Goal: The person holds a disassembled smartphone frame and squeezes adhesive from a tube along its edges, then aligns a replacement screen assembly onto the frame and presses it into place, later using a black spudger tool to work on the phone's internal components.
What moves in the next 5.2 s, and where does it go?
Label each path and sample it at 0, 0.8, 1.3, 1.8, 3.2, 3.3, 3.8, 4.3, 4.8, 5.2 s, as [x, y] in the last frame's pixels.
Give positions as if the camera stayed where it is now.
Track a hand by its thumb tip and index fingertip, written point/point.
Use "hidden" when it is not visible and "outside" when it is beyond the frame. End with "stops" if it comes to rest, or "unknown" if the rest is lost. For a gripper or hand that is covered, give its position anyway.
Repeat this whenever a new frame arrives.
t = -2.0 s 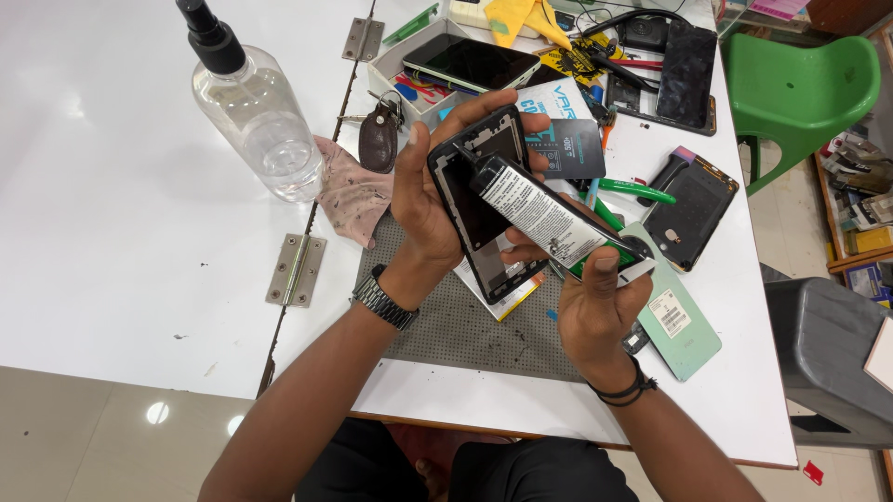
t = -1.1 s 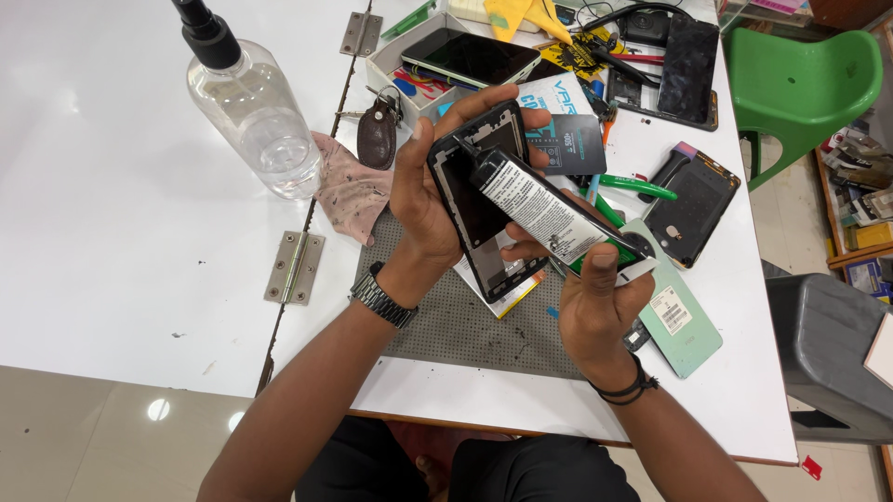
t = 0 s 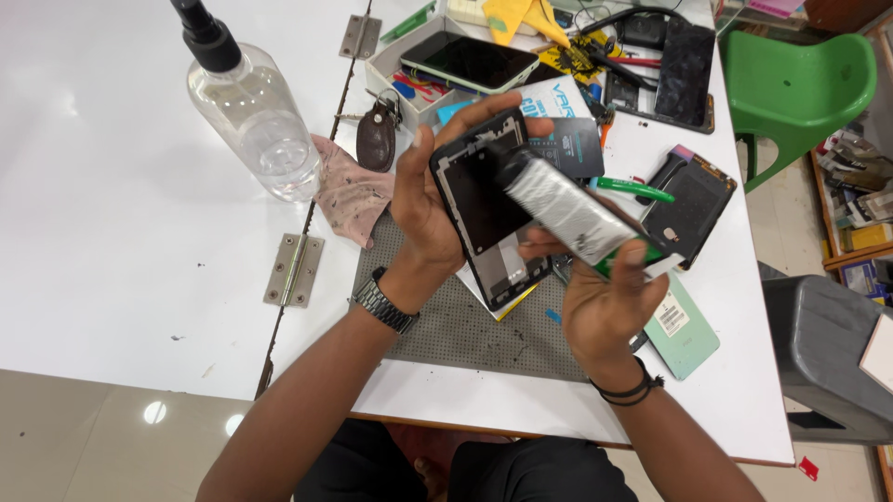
black smartphone frame: [493, 209] [478, 297] [484, 302] [477, 296] [478, 293] [477, 294] [485, 297] [518, 259] [508, 255] [504, 253]
adhesive tube with black nozzle: [579, 219] [606, 236] [585, 304] [573, 274] [563, 291] [562, 292] [568, 306] [587, 286] [575, 290] [564, 300]
left hand: [416, 132]/[508, 110] [423, 222]/[497, 208] [430, 240]/[501, 217] [418, 234]/[485, 207] [420, 227]/[488, 204] [420, 227]/[488, 204] [402, 219]/[485, 196] [430, 201]/[502, 162] [421, 201]/[492, 161] [414, 201]/[487, 159]
right hand: [640, 249]/[590, 197] [666, 230]/[608, 220] [671, 289]/[605, 275] [640, 273]/[570, 239] [609, 290]/[559, 262] [608, 291]/[560, 262] [617, 316]/[572, 269] [637, 299]/[590, 246] [623, 309]/[575, 252] [614, 325]/[571, 267]

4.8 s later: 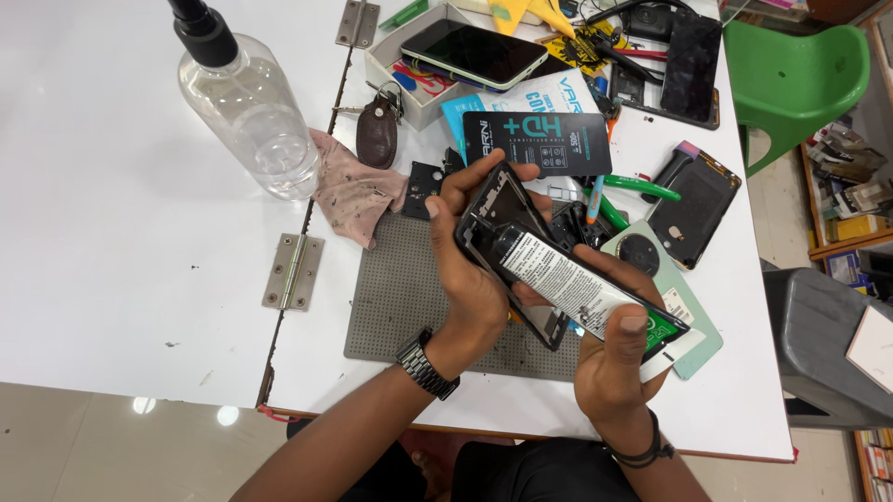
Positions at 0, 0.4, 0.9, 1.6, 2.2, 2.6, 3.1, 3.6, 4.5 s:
black smartphone frame: [515, 257] [511, 254] [509, 254] [513, 257] [510, 257] [511, 259] [512, 261] [517, 266] [522, 274]
adhesive tube with black nozzle: [583, 293] [571, 302] [569, 310] [575, 304] [568, 312] [569, 312] [572, 319] [573, 319] [583, 325]
left hand: [426, 201]/[498, 159] [418, 201]/[493, 157] [416, 201]/[495, 155] [414, 207]/[504, 164] [416, 203]/[501, 158] [418, 202]/[506, 161] [423, 198]/[512, 166] [431, 197]/[525, 173] [442, 195]/[538, 182]
right hand: [635, 315]/[583, 253] [625, 331]/[577, 267] [632, 337]/[578, 275] [635, 332]/[583, 271] [628, 338]/[574, 277] [630, 339]/[574, 277] [632, 342]/[576, 285] [634, 347]/[580, 287] [648, 347]/[588, 292]

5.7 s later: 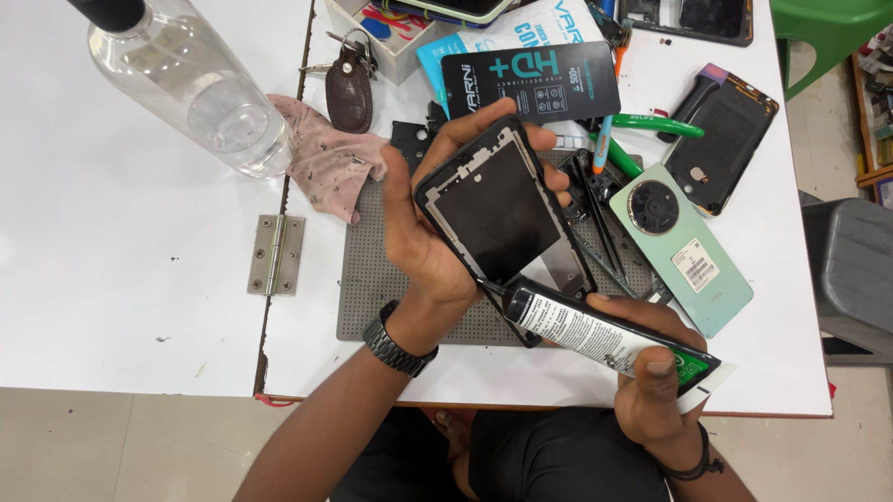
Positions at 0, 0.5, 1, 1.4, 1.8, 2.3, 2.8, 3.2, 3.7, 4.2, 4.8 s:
adhesive tube with black nozzle: [607, 340] [594, 323] [614, 342] [625, 365] [637, 383] [646, 396] [648, 405] [648, 407] [654, 412] [663, 409] [725, 355]
left hand: [379, 156]/[506, 119] [358, 183]/[514, 134] [356, 182]/[506, 137] [365, 173]/[498, 137] [377, 163]/[495, 132] [384, 140]/[492, 122] [400, 130]/[490, 135] [415, 128]/[500, 143] [426, 134]/[506, 147] [429, 134]/[516, 146] [406, 145]/[502, 140]
right hand: [664, 357]/[604, 306] [655, 349]/[596, 290] [667, 352]/[607, 306] [676, 372]/[619, 330] [687, 385]/[630, 346] [689, 399]/[632, 357] [693, 410]/[636, 368] [691, 410]/[635, 373] [695, 412]/[642, 377] [706, 414]/[651, 377] [799, 355]/[711, 348]

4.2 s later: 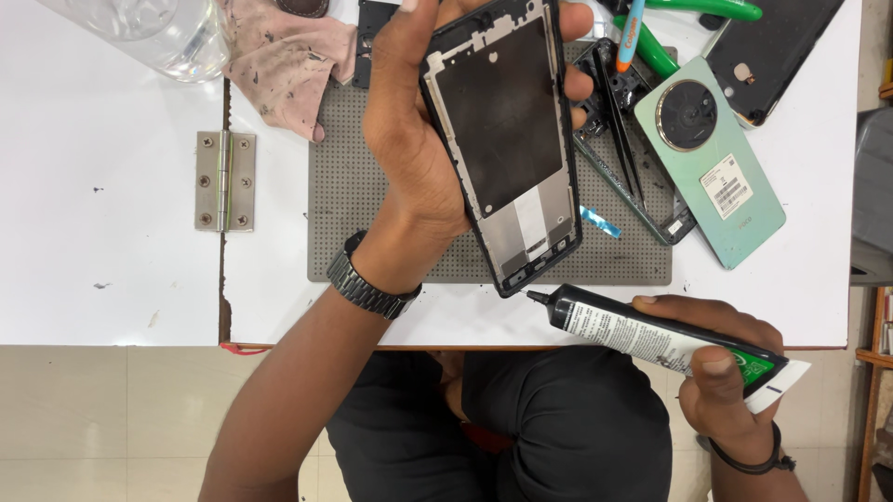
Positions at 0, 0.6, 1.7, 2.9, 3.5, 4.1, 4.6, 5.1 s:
black smartphone frame: [504, 139] [499, 138] [394, 325] [405, 336] [412, 340] [403, 335] stops
adhesive tube with black nozzle: [666, 343] [737, 285] [605, 243] [593, 249] [586, 250] [580, 252] [585, 264] [602, 285]
left hand: [405, 16]/[519, 33] [373, 31]/[502, 25] [386, 457]/[274, 310] [428, 485]/[280, 330] [346, 417]/[273, 323] [420, 475]/[272, 333] [437, 477]/[281, 336] [445, 466]/[286, 322]
right hand: [715, 350]/[654, 308] [819, 285]/[724, 278] [649, 234]/[577, 203] [633, 246]/[565, 208] [629, 240]/[562, 209] [616, 240]/[559, 213] [608, 250]/[563, 226] [626, 264]/[578, 247]

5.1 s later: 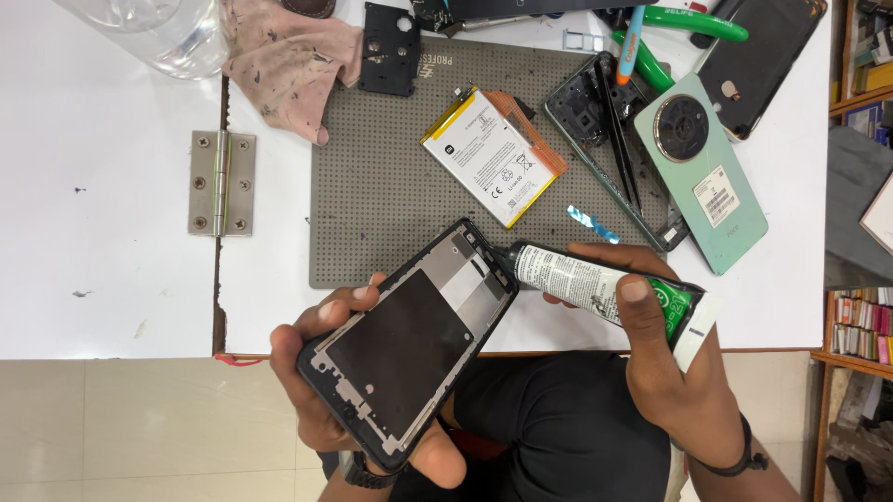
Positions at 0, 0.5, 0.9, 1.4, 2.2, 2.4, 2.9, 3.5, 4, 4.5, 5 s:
black smartphone frame: [409, 342] [410, 342] [409, 343] [394, 329] [436, 328] [446, 332] stops
adhesive tube with black nozzle: [603, 291] [622, 310] [632, 323] [843, 335] [603, 237] [579, 245] [579, 247] [581, 250] [584, 254] stops
left hand: [453, 477]/[282, 332] [459, 475]/[281, 330] [458, 480]/[283, 333] [344, 420]/[241, 295] [298, 250]/[436, 168] [317, 270]/[442, 180] [316, 276]/[446, 184] [311, 275]/[449, 187] [314, 277]/[455, 193] [327, 286]/[450, 189] [331, 297]/[448, 189]
right hand: [629, 271]/[577, 254] [650, 285]/[595, 276] [658, 299]/[603, 292] outside/[826, 314] [694, 247]/[572, 182] [664, 245]/[553, 200] [652, 251]/[553, 205] [653, 251]/[561, 208] [653, 255]/[560, 212] [651, 261]/[561, 215] [649, 265]/[567, 216]

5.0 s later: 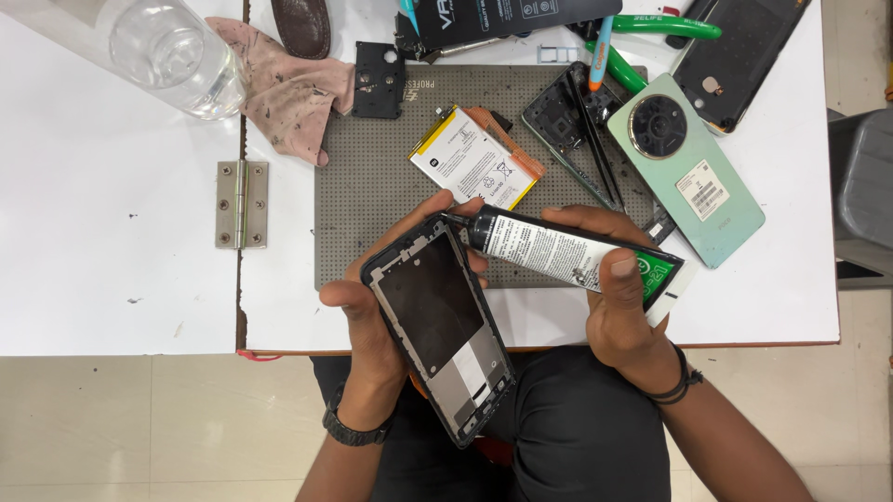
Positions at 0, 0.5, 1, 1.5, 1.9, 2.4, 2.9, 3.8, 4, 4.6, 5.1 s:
black smartphone frame: [440, 328] [444, 326] [446, 321] [453, 320] [443, 317] [418, 307] [387, 305] [359, 312] [363, 319] [373, 285] [445, 226]
adhesive tube with black nozzle: [572, 258] [569, 261] [575, 265] [575, 287] [578, 314] [578, 334] [587, 350] [740, 365] [759, 336] [704, 310] [688, 149]
left hand: [324, 293]/[444, 198] [334, 289]/[450, 196] [347, 310]/[442, 194] [381, 335]/[430, 198] [367, 355]/[413, 202] [304, 350]/[371, 197] [239, 395]/[302, 201] [135, 414]/[227, 242] [134, 416]/[232, 241] [138, 300]/[289, 162] [334, 91]/[527, 84]
right hand: [627, 258]/[557, 217] [627, 266]/[556, 221] [619, 270]/[562, 221] [608, 298]/[561, 240] [608, 321]/[563, 265] [609, 339]/[568, 288] [610, 353]/[577, 300] [827, 355]/[714, 318] [876, 325]/[719, 312] [827, 295]/[677, 285] [846, 160]/[669, 104]

